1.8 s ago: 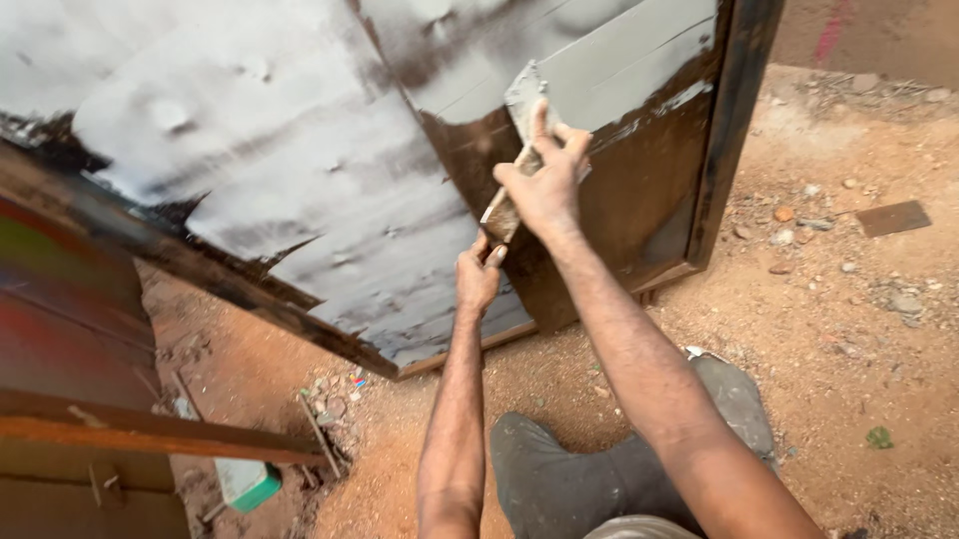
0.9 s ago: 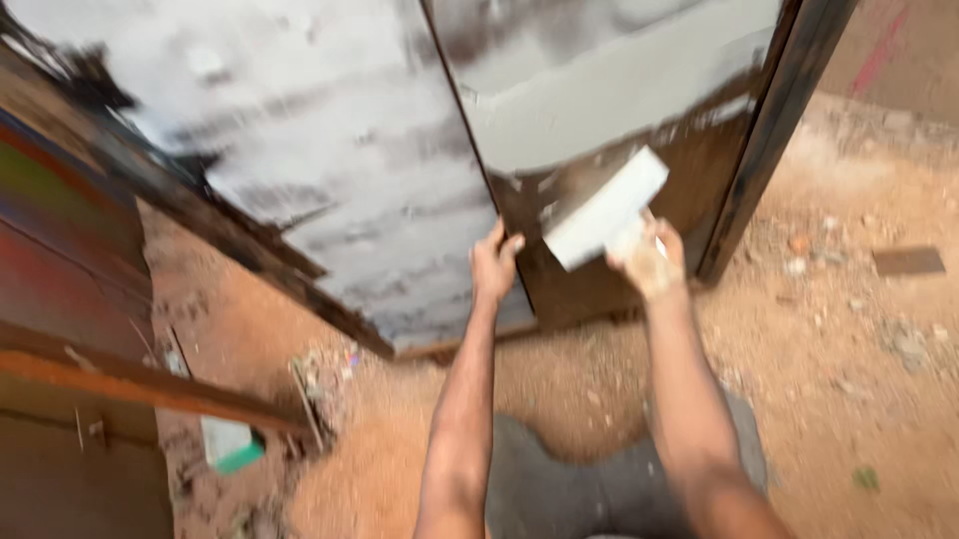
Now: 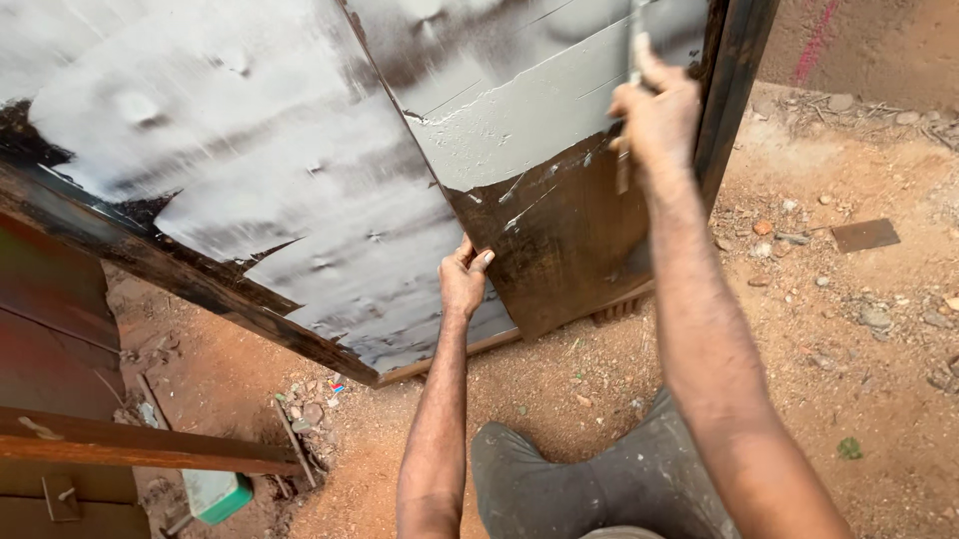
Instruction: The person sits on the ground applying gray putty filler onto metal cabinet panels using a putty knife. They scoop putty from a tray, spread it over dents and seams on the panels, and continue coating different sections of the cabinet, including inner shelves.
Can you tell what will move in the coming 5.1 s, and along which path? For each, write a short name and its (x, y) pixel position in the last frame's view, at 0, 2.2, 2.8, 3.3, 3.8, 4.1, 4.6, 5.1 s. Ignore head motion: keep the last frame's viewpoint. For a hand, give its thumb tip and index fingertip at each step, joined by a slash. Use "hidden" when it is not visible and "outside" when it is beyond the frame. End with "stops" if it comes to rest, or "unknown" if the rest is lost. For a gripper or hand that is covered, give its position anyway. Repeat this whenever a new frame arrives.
wide putty knife with wooden handle: (635, 75) outside outside outside outside outside outside outside
left hand: (488, 254)/(473, 226) (764, 410)/(764, 364) outside outside outside outside outside outside
right hand: (621, 98)/(634, 57) outside outside unknown

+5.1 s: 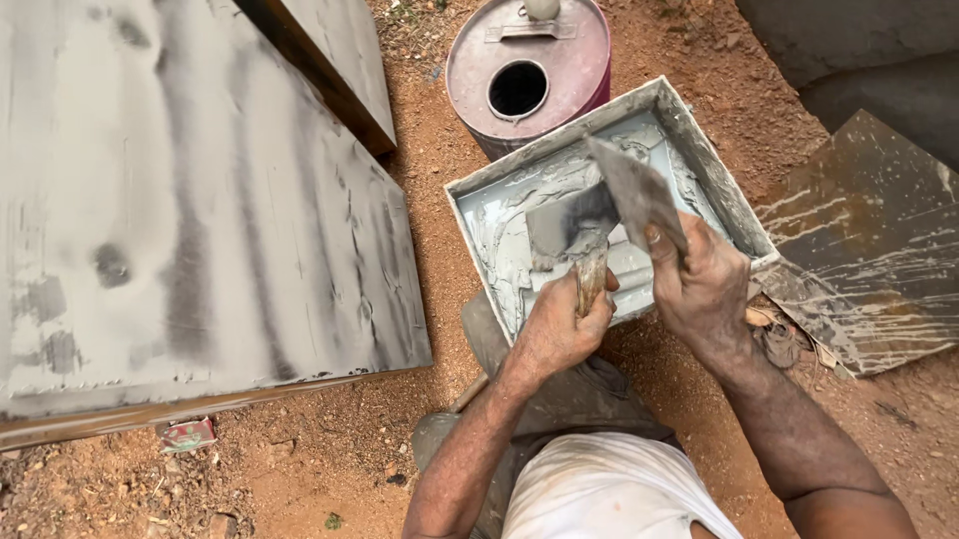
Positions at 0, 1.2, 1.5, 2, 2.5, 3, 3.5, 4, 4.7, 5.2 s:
wide putty knife with wooden handle: (581, 235) (632, 208) (622, 195) (605, 195) (592, 205) (611, 192) (615, 239) (572, 165) (619, 176) (628, 306)
flat rectangular metal scraper: (637, 192) (731, 238) (862, 226) (663, 256) (656, 253) (620, 251) (695, 195) (743, 213) (675, 227) (719, 136)
left hand: (601, 297)/(609, 290) (646, 275)/(659, 277) (627, 261)/(644, 242) (612, 267)/(630, 258) (613, 292)/(634, 271) (635, 321)/(645, 288) (617, 305)/(619, 302) (538, 225)/(510, 167) (599, 267)/(592, 223) (575, 354)/(563, 279)
right hand: (653, 233)/(659, 214) (752, 240)/(734, 216) (828, 273)/(833, 254) (694, 266)/(680, 254) (669, 272)/(678, 245) (679, 264)/(648, 245) (701, 237)/(702, 233) (804, 242)/(784, 222) (689, 268)/(682, 233) (753, 113)/(766, 95)

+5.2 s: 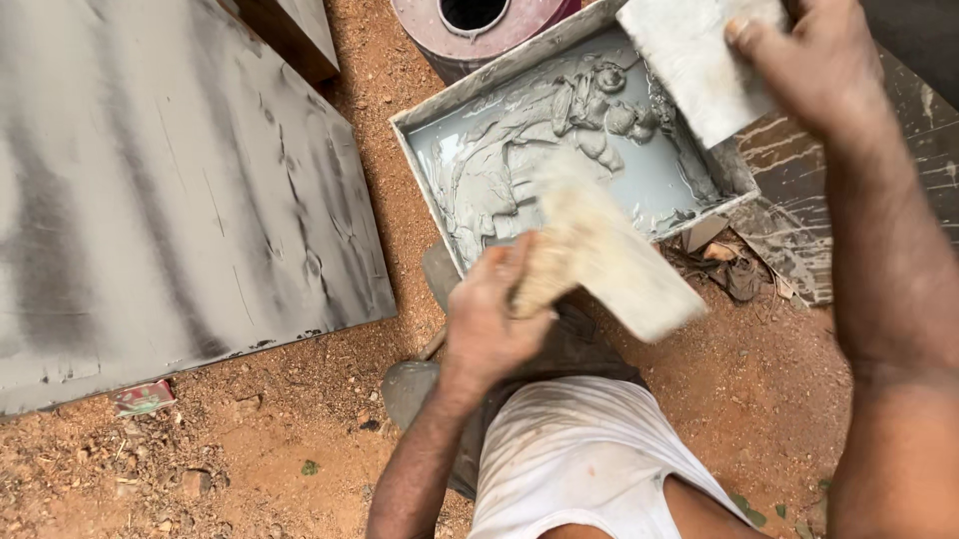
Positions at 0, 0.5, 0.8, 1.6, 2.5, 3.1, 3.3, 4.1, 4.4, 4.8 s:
wide putty knife with wooden handle: (599, 255) (497, 207) (514, 155) (606, 136) (492, 142) (542, 145) (604, 124) (626, 76) (621, 54) (628, 61)
flat rectangular metal scraper: (707, 57) (668, 43) (642, 34) (642, 34) (642, 34) outside outside (701, 63) (701, 109) outside
left hand: (543, 307)/(530, 228) (509, 268)/(536, 279) (497, 218)/(530, 258) (512, 291)/(461, 254) (523, 197)/(537, 172) (557, 225)/(557, 198) (605, 217)/(600, 193) (628, 171)/(634, 169) (622, 150)/(626, 138) (616, 151)/(618, 123)

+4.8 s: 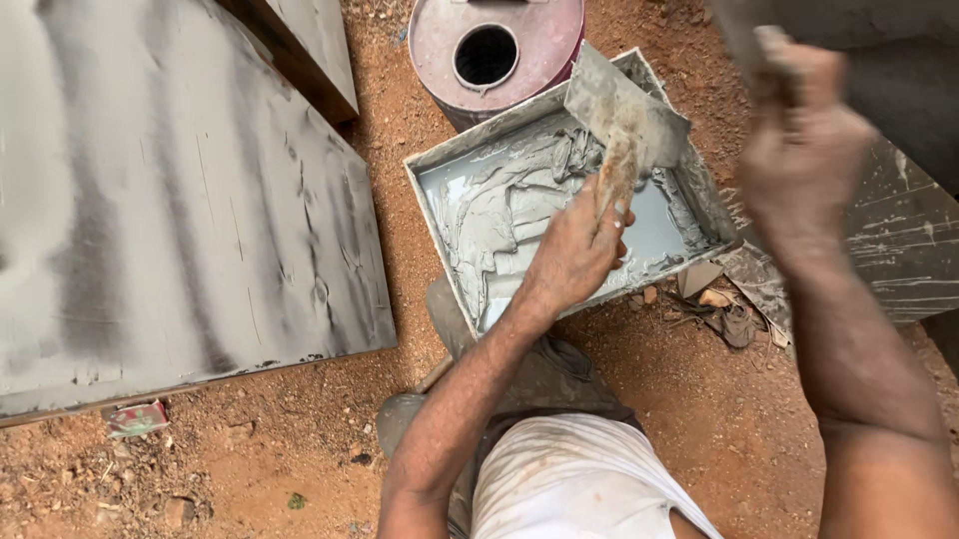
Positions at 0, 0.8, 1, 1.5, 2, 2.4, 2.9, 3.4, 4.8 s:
wide putty knife with wooden handle: (623, 123) (614, 123) (605, 145) (608, 224) (414, 263) (419, 271) (410, 279) stops
flat rectangular metal scraper: (757, 52) (804, 186) (791, 190) (646, 79) (542, 124) (492, 146) (509, 200) (564, 294) (522, 218)
left hand: (612, 202)/(615, 176) (589, 198)/(584, 169) (568, 218)/(552, 155) (545, 271)/(536, 219) (457, 286)/(418, 274) (465, 287)/(420, 279) stops
right hand: (763, 87)/(761, 78) (827, 201)/(811, 185) (879, 204)/(840, 192) (702, 101)/(708, 95) (515, 126)/(522, 125) (506, 137)/(527, 142) (529, 189)/(554, 194) (621, 279)/(578, 269) (561, 195)/(549, 185)

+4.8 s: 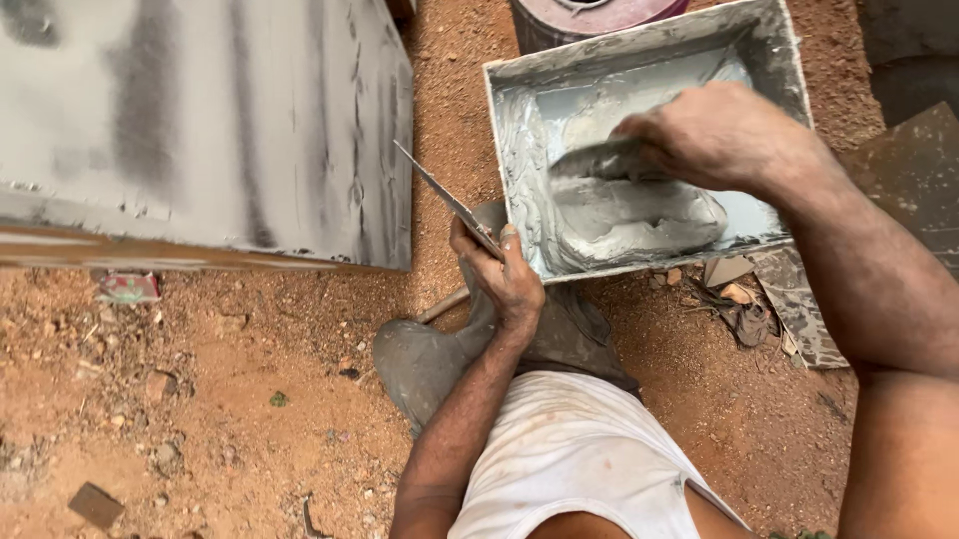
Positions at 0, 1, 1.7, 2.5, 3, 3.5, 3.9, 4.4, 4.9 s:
wide putty knife with wooden handle: (456, 207) (478, 199) (478, 207) (675, 181) (632, 152) (674, 164) (628, 161) (630, 189) (650, 260)
flat rectangular metal scraper: (599, 159) (545, 168) (679, 197) (696, 117) (691, 168) (882, 207) (843, 265) (742, 230) (702, 136)
left hand: (508, 231)/(458, 213) (510, 238)/(464, 207) (513, 255)/(512, 230) (674, 298)/(699, 296) (669, 279)/(678, 287) (596, 254)/(580, 171) (568, 241)/(558, 152) (586, 279)/(588, 194) (564, 318)/(571, 240)
right hand: (635, 147)/(622, 133) (572, 154)/(558, 157) (719, 213)/(649, 210) (720, 187)/(737, 143) (688, 240)/(721, 184) (888, 275)/(885, 235) (884, 310)/(847, 275) (771, 279)/(735, 238) (745, 110)/(740, 96)

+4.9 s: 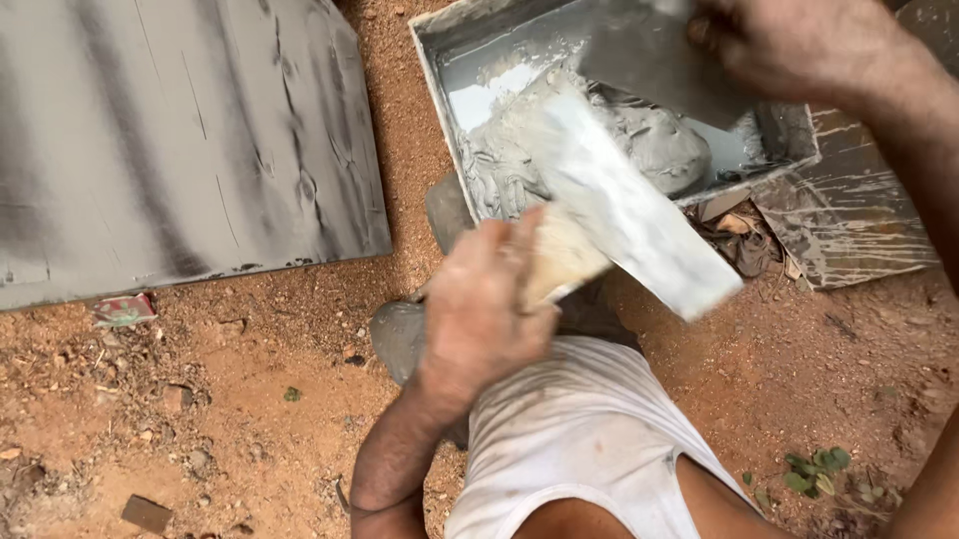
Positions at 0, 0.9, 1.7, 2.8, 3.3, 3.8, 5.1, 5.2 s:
wide putty knife with wooden handle: (617, 217) (459, 134) (639, 107) (757, 176) (652, 216) (633, 235) (644, 199) (612, 191)
flat rectangular metal scraper: (667, 63) (754, 3) stops
left hand: (535, 290)/(531, 207) (467, 217)/(509, 225) (574, 196)/(567, 242) outside/(906, 400) (484, 296)/(518, 313) (447, 287)/(504, 289) (438, 289)/(509, 290) (438, 287)/(508, 292)
right hand: (711, 25)/(705, 8) (865, 42)/(852, 21) (724, 284)/(759, 264) (792, 267)/(748, 198) (680, 261)/(627, 237) (639, 269)/(617, 257) (656, 213)/(649, 223) (635, 215)/(634, 205)

